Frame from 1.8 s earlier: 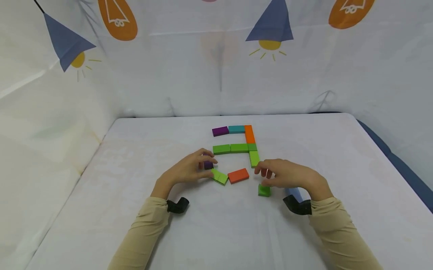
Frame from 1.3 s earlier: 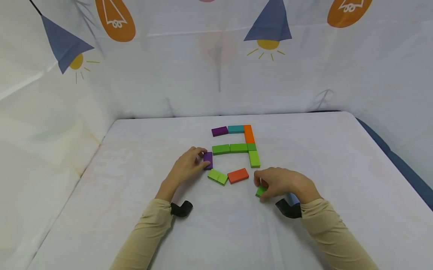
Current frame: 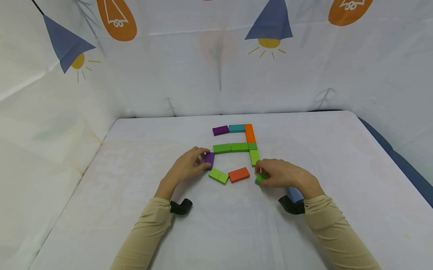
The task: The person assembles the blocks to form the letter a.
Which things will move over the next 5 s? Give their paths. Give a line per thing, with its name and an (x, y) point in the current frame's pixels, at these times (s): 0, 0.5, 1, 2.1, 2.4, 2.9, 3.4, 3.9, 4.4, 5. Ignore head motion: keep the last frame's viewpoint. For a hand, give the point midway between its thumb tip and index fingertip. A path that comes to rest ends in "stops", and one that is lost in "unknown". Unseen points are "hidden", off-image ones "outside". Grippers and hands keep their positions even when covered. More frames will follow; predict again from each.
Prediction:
small green square block: (260, 179) (260, 179) (258, 177) (254, 173) stops
left hand: (210, 160) (211, 161) (210, 158) (237, 180) (237, 181) (238, 183) (222, 182) (223, 180) (214, 164) (210, 164)
right hand: (261, 181) (260, 181) (259, 179) (258, 177) (257, 177) (257, 177) (242, 181) (242, 182) (257, 175) (261, 181)

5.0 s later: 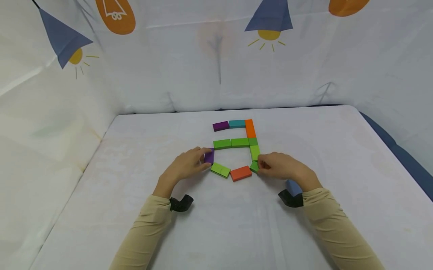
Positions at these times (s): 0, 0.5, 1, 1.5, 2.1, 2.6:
left hand: (211, 159) (211, 153) (233, 163) (249, 167) (255, 169) (256, 171)
right hand: (262, 174) (264, 170) (273, 169) (287, 175) (292, 181) (291, 184)

